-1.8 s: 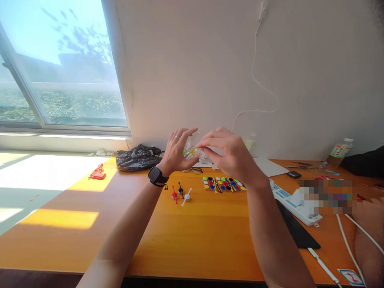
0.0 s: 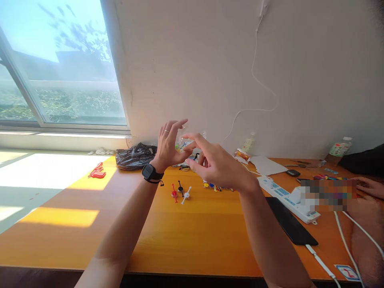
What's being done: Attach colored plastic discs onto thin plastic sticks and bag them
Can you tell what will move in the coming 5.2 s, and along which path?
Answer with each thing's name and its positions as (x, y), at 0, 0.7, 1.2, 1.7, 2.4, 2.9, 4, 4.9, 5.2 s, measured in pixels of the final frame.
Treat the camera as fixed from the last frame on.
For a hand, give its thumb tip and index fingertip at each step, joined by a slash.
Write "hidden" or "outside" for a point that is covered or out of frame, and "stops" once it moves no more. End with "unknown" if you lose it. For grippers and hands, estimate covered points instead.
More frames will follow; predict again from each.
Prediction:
clear plastic bag: (183, 142) (179, 136) (177, 136) (184, 138) (196, 150) (192, 148) (184, 142) (189, 145) (191, 153)
red stick with disc: (175, 194) (171, 189) (170, 187) (209, 128) (198, 145) (189, 147) (180, 142) (185, 148) (184, 154)
left hand: (192, 146)/(189, 121) (185, 141)/(177, 118) (185, 140)/(176, 117) (188, 144)/(183, 121) (203, 157)/(206, 136) (199, 152)/(200, 129) (196, 146)/(191, 122) (196, 147)/(193, 127) (191, 151)/(188, 130)

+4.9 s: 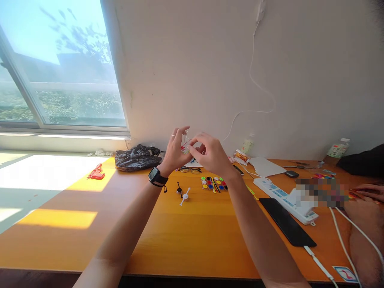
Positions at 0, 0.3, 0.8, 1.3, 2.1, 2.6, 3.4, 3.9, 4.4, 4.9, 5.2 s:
clear plastic bag: (187, 146) (190, 155) (190, 158) (187, 170) (191, 172) (190, 172) (183, 166) (182, 166) (181, 162) (171, 172) (166, 169)
red stick with disc: (184, 149) (183, 155) (181, 164) (180, 173) (184, 177) (183, 176) (179, 166) (179, 166) (177, 156) (168, 176) (165, 177)
left hand: (195, 148)/(192, 128) (190, 152)/(187, 132) (187, 156)/(186, 151) (183, 157)/(184, 153) (185, 156)/(187, 150) (188, 168)/(193, 159) (181, 161)/(180, 158) (176, 142)/(175, 136) (161, 139)/(177, 140) (180, 191)/(180, 185) (179, 182)/(179, 182)
right hand: (190, 148)/(190, 150) (194, 148)/(192, 150) (196, 150)/(193, 151) (190, 160)/(191, 162) (194, 159)/(194, 161) (192, 160)/(192, 162) (188, 161)/(187, 164) (189, 163)/(189, 166) (189, 157)/(189, 161) (178, 171)/(178, 175) (174, 164)/(171, 165)

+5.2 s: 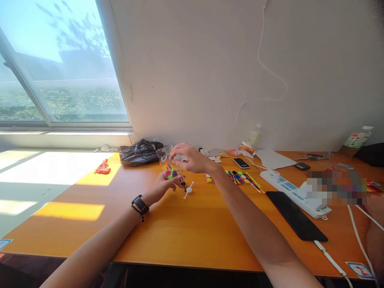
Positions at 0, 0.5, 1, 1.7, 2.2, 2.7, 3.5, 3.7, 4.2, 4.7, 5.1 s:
clear plastic bag: (169, 163) (156, 159) (158, 160) (172, 166) (174, 168) (175, 169) (175, 172) (176, 172) (172, 165) (174, 162) (170, 163)
red stick with disc: (167, 171) (155, 168) (157, 169) (169, 172) (171, 173) (172, 174) (173, 175) (173, 175) (168, 170) (171, 168) (168, 170)
black stick with disc: (184, 184) (184, 184) (183, 186) (184, 148) (181, 165) (184, 166) (181, 172) (181, 172) (176, 172) (181, 170) (177, 173)
left hand: (182, 176)/(182, 176) (170, 166)/(168, 169) (171, 167)/(170, 169) (184, 178)/(178, 178) (185, 180)/(181, 177) (184, 180)/(181, 176) unknown
right hand: (176, 158)/(173, 159) (182, 186)/(185, 184) (183, 185)/(186, 184) (193, 147)/(191, 149) (186, 162)/(184, 163) (189, 161)/(187, 165) (188, 169)/(185, 172) (188, 170)/(185, 173) (180, 165)/(182, 166) (183, 160)/(185, 163) (178, 158)/(177, 158)

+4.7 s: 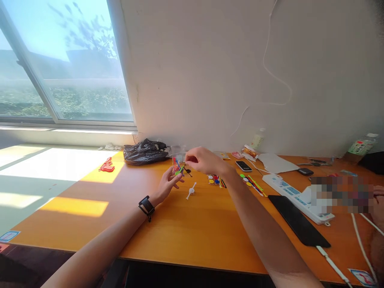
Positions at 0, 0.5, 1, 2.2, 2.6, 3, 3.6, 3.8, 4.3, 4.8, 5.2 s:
clear plastic bag: (178, 162) (174, 164) (166, 161) (176, 171) (178, 172) (179, 172) (179, 172) (178, 171) (184, 177) (200, 205) (199, 208)
red stick with disc: (175, 168) (172, 170) (165, 170) (174, 173) (176, 176) (176, 176) (176, 176) (174, 175) (178, 174) (185, 189) (191, 204)
black stick with disc: (187, 170) (182, 173) (174, 172) hidden hidden hidden hidden (184, 178) (188, 184) (207, 212) (208, 213)
white stick with disc: (191, 190) (191, 190) (192, 191) (188, 156) (190, 162) (188, 167) (187, 168) (186, 173) (189, 178) (208, 202) (207, 204)
left hand: (182, 174)/(182, 169) (185, 174)/(183, 171) (179, 171)/(177, 172) (186, 180)/(183, 178) (188, 182)/(185, 179) (188, 182)/(186, 180) (189, 182)/(187, 180) (189, 180)/(186, 178) (182, 172)/(190, 180) (198, 191)/(203, 196) (194, 184)/(194, 188)
right hand: (188, 160)/(190, 164) (182, 159)/(181, 159) (193, 199)/(190, 194) (191, 156)/(193, 158) (194, 159)/(191, 164) (193, 164)/(190, 167) (191, 164)/(190, 167) (186, 160)/(191, 165) (188, 160)/(185, 154) (197, 187)/(198, 190) (199, 187)/(200, 189)

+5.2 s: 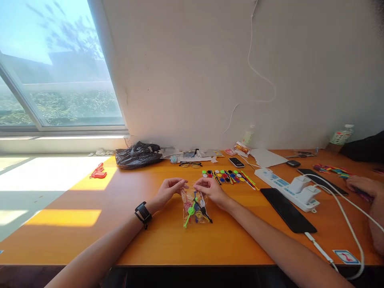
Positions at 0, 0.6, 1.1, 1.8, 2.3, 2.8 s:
clear plastic bag: (194, 206) (191, 199) (191, 201) (192, 198) (192, 198) (194, 205)
black stick with disc: (203, 211) (198, 204) (198, 205) (199, 203) (199, 202) (203, 207)
white stick with disc: (202, 202) (198, 196) (199, 197) (199, 195) (199, 194) (202, 200)
left hand: (188, 184)/(189, 188) (185, 182)/(185, 185) (184, 183)/(182, 185) (182, 181)/(184, 182) (186, 185)/(183, 180) (192, 191)/(189, 188)
right hand: (193, 186)/(195, 188) (197, 182)/(198, 184) (199, 181)/(197, 184) (204, 180)/(201, 182) (196, 183)/(197, 175) (191, 191)/(195, 189)

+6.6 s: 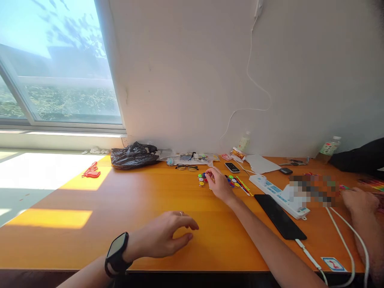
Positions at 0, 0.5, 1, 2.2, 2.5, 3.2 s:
blue plastic disc: (203, 176) (192, 200) stops
left hand: (191, 236)/(200, 231) (193, 204)/(196, 200) (192, 206)/(193, 204) stops
right hand: (206, 174)/(205, 175) (197, 188)/(198, 190) (210, 180)/(208, 182) (211, 180)/(210, 182) (211, 180)/(210, 182) (213, 177)/(212, 179)

